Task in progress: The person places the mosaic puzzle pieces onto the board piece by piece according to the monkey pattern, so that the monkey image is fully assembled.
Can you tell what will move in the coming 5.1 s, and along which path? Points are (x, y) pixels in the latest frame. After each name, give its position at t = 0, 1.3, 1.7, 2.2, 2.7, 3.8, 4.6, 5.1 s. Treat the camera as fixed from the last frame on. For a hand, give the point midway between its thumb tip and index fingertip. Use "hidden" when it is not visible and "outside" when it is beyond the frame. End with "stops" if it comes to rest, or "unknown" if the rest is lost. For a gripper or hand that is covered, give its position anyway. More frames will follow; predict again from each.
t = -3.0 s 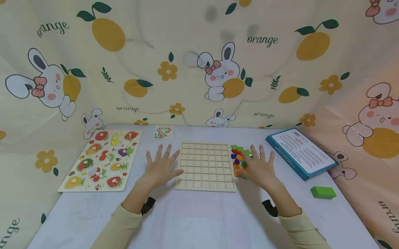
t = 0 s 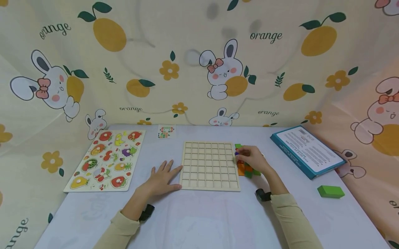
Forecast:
blue semicircle tile: (237, 154) (230, 155) stops
right hand: (239, 155) (235, 150) (231, 153) (231, 155) (234, 156) (244, 155) (259, 160) (256, 157)

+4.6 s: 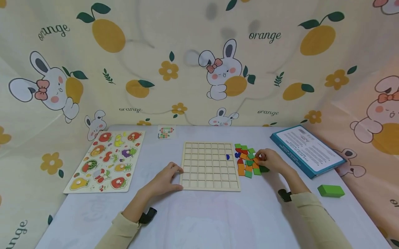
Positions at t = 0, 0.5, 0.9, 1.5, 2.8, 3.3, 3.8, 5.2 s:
orange square tile: (257, 160) (257, 160) (224, 156) stops
red quarter-circle tile: (263, 161) (263, 161) (263, 161) (263, 161) (262, 159) (261, 156) (236, 149) (222, 151)
right hand: (259, 160) (256, 157) (228, 153) (225, 155) (266, 159) (263, 157) (237, 146) (224, 149)

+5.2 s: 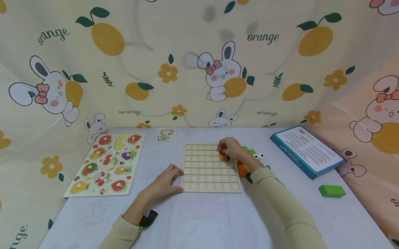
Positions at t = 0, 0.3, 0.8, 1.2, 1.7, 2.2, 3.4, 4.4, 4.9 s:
red quarter-circle tile: (245, 153) (245, 153) (245, 153) (245, 153) (245, 154) (242, 148) (224, 164) stops
right hand: (224, 150) (228, 149) (255, 157) (251, 154) (248, 154) (244, 148) (227, 161) stops

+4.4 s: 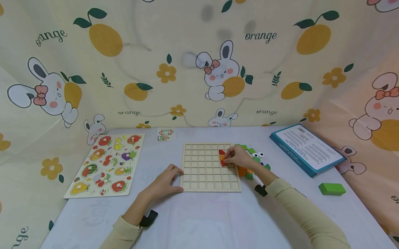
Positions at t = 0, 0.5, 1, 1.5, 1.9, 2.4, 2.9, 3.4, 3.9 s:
green square tile: (249, 176) (249, 176) (249, 176) (249, 176) (249, 176) (249, 177) (247, 175) (220, 160) (216, 162)
right hand: (228, 160) (228, 162) (227, 164) (241, 170) (254, 176) (252, 177) (250, 173) (224, 159) (219, 161)

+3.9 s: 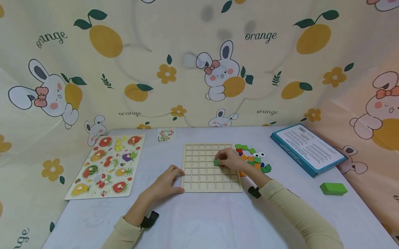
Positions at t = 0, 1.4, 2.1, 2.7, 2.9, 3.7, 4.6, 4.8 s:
white round eye tile: (262, 155) (262, 153) (262, 154) (257, 149) (243, 147) (218, 156) stops
right hand: (220, 161) (263, 151) (264, 154) (258, 148) (243, 146) (220, 154) (219, 157) (222, 155)

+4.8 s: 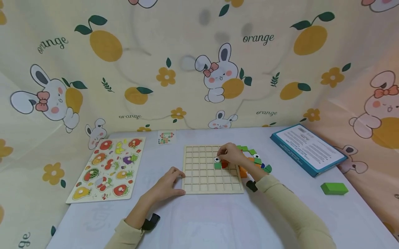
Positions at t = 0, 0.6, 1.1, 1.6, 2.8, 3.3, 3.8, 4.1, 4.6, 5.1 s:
light green square tile: (252, 151) (252, 152) (252, 152) (250, 150) (216, 153) stops
light green square tile: hidden hidden hidden hidden hidden hidden (259, 163) (259, 165) (252, 161) (220, 152)
right hand: (223, 157) (256, 149) (255, 152) (252, 148) (219, 151) (254, 163) (261, 164) (261, 165) (256, 159) (225, 151)

